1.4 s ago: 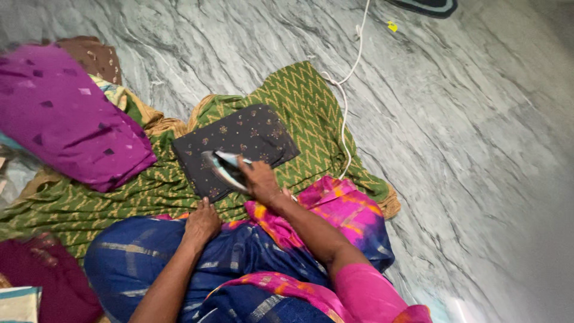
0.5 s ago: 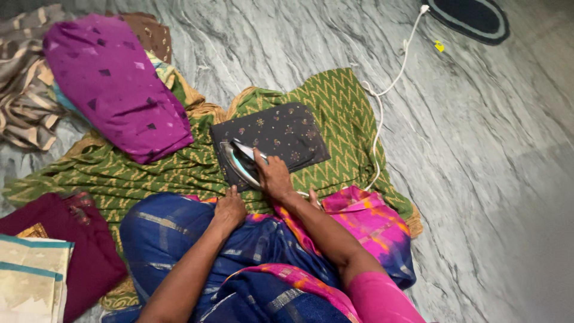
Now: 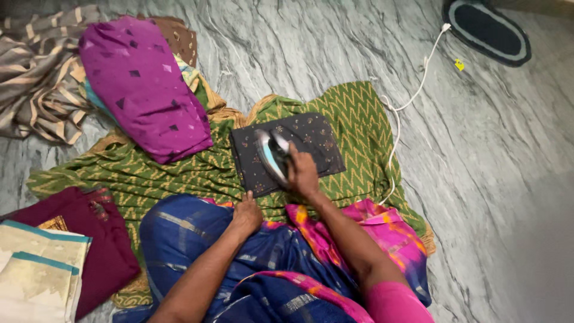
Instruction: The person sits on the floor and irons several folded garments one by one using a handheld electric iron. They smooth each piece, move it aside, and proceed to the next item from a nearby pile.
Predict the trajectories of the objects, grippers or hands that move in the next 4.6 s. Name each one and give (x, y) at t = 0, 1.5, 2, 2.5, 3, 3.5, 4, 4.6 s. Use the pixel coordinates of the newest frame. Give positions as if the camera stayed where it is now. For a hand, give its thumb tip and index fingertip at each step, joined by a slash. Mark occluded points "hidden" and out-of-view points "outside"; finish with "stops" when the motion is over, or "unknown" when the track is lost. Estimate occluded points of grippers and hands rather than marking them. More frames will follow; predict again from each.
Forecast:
electric iron: (274, 158) (258, 142) (334, 143) (298, 173) (320, 157) (301, 168) (330, 149) (336, 134)
left hand: (257, 213)/(252, 208) (263, 209)/(254, 185) (260, 206)/(254, 183) (263, 210)/(256, 185) stops
right hand: (290, 161)/(290, 142) (270, 149)/(264, 126) (345, 150)/(349, 131) (309, 183)/(307, 162) (332, 166)/(336, 147) (316, 177)/(317, 155) (338, 156)/(345, 139) (347, 141)/(350, 123)

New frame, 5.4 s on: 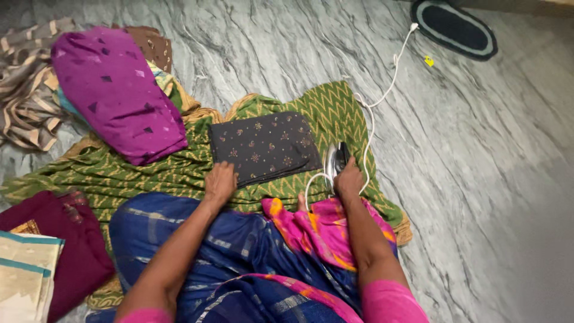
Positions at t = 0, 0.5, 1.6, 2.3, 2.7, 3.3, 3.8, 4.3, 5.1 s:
electric iron: (336, 163) (332, 163) (330, 165) (335, 161) (340, 159) (339, 165) (331, 165) (341, 164) (381, 173)
dark grey floral folded garment: (265, 148) (262, 151) (267, 159) (267, 164) (75, 203) outside (72, 275) stops
left hand: (235, 176)/(231, 172) (247, 145)/(244, 122) (250, 155)/(253, 141) (257, 157)/(258, 139) (60, 172)/(26, 147) (40, 238)/outside (152, 127)/(112, 123) (142, 131)/(113, 139) (138, 144)/(117, 150)
right hand: (345, 169)/(351, 160) (337, 172)/(347, 158) (335, 170)/(346, 160) (339, 170)/(347, 157) (342, 165)/(352, 152) (339, 170)/(355, 157) (335, 174)/(343, 162) (346, 171)/(358, 159) (383, 178)/(398, 175)

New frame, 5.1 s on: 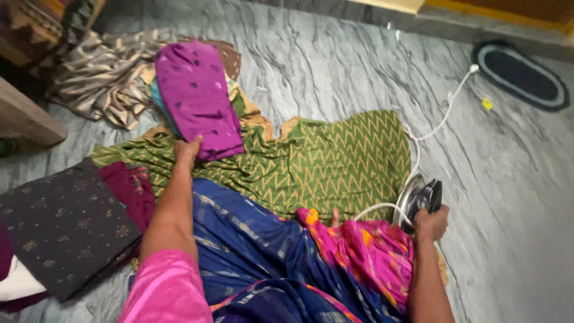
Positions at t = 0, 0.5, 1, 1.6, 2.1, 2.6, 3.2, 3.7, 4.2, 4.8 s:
electric iron: (420, 203) (426, 212) (430, 218) (427, 213) (421, 205) (375, 173) (313, 174) (361, 156) (341, 158) (361, 160)
purple patterned folded garment: (198, 99) (208, 96) (310, 81) (330, 169) (319, 162) stops
left hand: (202, 134)/(184, 136) (215, 131)/(206, 126) (291, 54)/(292, 45) (297, 148)/(294, 135) (275, 198)/(285, 179) (278, 187)/(277, 187) (264, 193)/(273, 185) stops
right hand: (422, 208)/(438, 208) (428, 215)/(443, 216) (435, 221)/(447, 223) (429, 215)/(442, 216) (425, 208)/(438, 207) (381, 181)/(394, 173) (323, 183)/(328, 168) (359, 164)/(368, 152) (348, 167)/(352, 158) (363, 166)/(370, 163)

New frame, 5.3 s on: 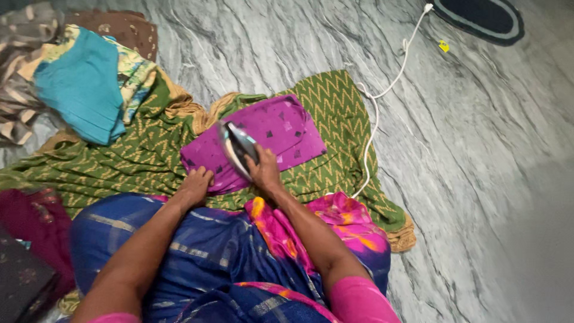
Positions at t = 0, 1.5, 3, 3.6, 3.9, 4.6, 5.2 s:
electric iron: (239, 151) (274, 136) (281, 150) (241, 154) (221, 175) (218, 157) (255, 160)
left hand: (207, 184)/(211, 178) (211, 186)/(214, 177) (211, 201)/(217, 187) (206, 203)/(205, 202) (188, 178)/(192, 168) (182, 160)/(180, 157) (184, 160)/(182, 158)
right hand: (248, 157)/(257, 144) (276, 144)/(285, 137) (284, 158)/(293, 149) (250, 158)/(258, 146) (233, 184)/(240, 168) (226, 161)/(235, 148) (262, 163)/(269, 154)

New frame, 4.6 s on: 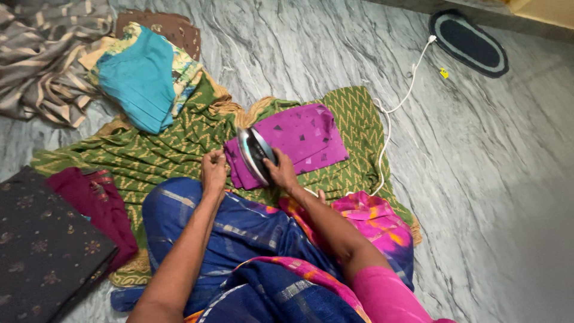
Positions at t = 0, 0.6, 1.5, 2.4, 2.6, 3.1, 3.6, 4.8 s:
electric iron: (257, 156) (290, 162) (386, 179) (384, 180) (383, 181) (382, 180) (385, 178) (389, 168)
purple patterned folded garment: (286, 144) (286, 144) (302, 152) (312, 159) (327, 138) (338, 120) (302, 154) (298, 150)
left hand: (223, 156)/(220, 154) (224, 157)/(221, 155) (266, 151)/(258, 131) (292, 151)/(288, 136) (313, 121)/(310, 115) (300, 143)/(321, 129) (261, 187)/(273, 165) (325, 149)/(339, 139)
right hand: (265, 160)/(272, 149) (297, 165)/(303, 157) (388, 186)/(396, 180) (388, 188)/(396, 180) (388, 189)/(396, 181) (383, 185)/(394, 181) (388, 178)/(397, 179) (395, 166)/(404, 167)

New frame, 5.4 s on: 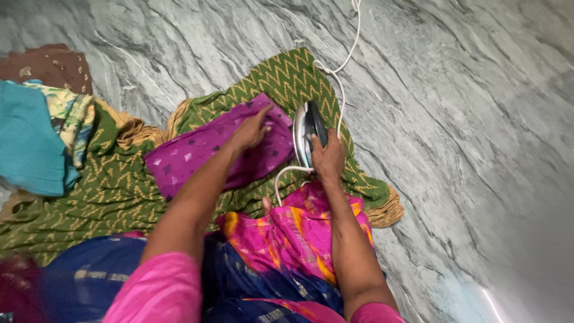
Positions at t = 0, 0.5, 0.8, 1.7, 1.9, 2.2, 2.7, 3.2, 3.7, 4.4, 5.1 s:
electric iron: (309, 135) (218, 166) (218, 166) (224, 136) (275, 121) (302, 134) (267, 146) (219, 155) (271, 128) (244, 162) (197, 165)
left hand: (270, 127)/(271, 105) (160, 217)/(148, 193) (173, 207)/(178, 185) (186, 207)/(189, 183) (187, 207)/(190, 181) (185, 209)/(187, 178) (182, 205)/(197, 183) (193, 207)/(191, 180) (183, 212)/(186, 185) stops
right hand: (314, 136)/(325, 131) (228, 177)/(231, 159) (227, 164)/(235, 156) (225, 132)/(236, 119) (280, 122)/(290, 112) (308, 135)/(320, 126) (277, 149)/(285, 139) (229, 165)/(232, 153) (276, 129)/(283, 117) (258, 167)/(261, 152) (207, 172)/(210, 160)

